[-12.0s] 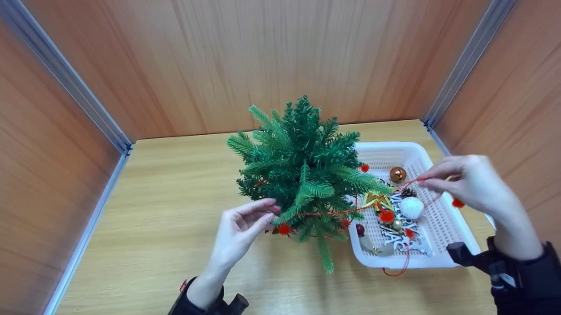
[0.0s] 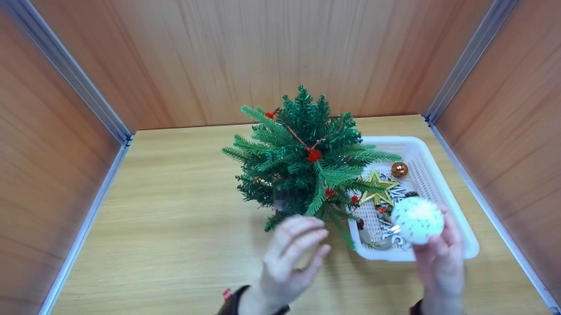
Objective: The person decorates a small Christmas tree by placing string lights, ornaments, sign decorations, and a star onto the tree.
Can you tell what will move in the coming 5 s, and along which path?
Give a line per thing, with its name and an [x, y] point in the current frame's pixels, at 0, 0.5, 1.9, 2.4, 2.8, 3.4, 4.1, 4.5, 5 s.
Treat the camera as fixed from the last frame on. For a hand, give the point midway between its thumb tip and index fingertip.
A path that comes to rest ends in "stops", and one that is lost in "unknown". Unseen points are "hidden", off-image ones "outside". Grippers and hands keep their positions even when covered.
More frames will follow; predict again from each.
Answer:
white speckled ball ornament: hidden [391, 243] [297, 293] [249, 250] [232, 197] [229, 176] [238, 181] [245, 182] [245, 182]

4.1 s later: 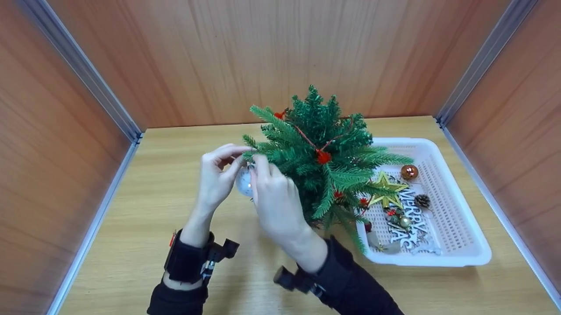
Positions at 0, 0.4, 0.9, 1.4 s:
left hand: [245, 153] [238, 165] [237, 205] [278, 227]
right hand: [248, 168] [275, 222] [406, 225] [421, 164]

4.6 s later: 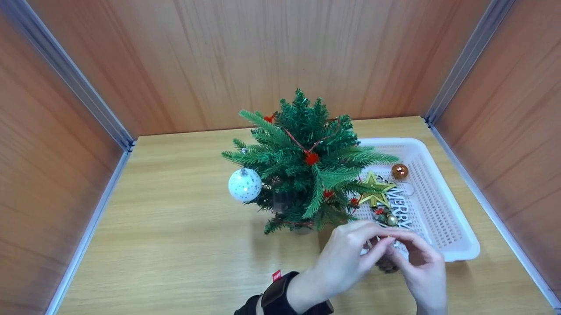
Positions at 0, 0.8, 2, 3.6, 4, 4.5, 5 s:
pine cone ornament: [387, 262] [387, 209] [367, 212] stops
small gold ball ornament: [392, 220] [392, 220] [392, 220] hidden [392, 211] [395, 234] [368, 242]
left hand: [389, 239] [373, 194] [345, 224] [309, 214] [304, 219] [338, 246] [353, 252]
right hand: [383, 241] [384, 183] [386, 195] unknown

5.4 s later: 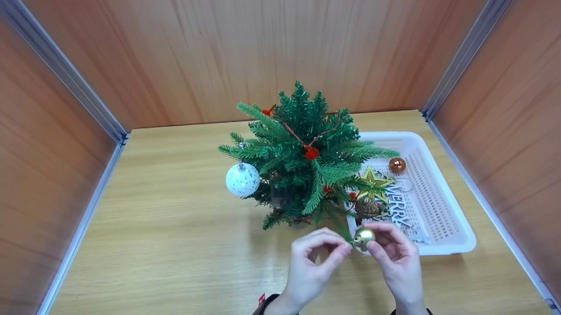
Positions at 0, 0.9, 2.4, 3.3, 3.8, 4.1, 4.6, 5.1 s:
small gold ball ornament: [365, 237] hidden [317, 222] [317, 211] [317, 222] [321, 215] stops
left hand: [345, 247] [329, 247] [305, 197] [308, 192] [309, 204] [303, 208] [292, 219] [291, 224]
right hand: [361, 234] [330, 248] [322, 207] [322, 197] [316, 211] [347, 208] [384, 194] [360, 225]

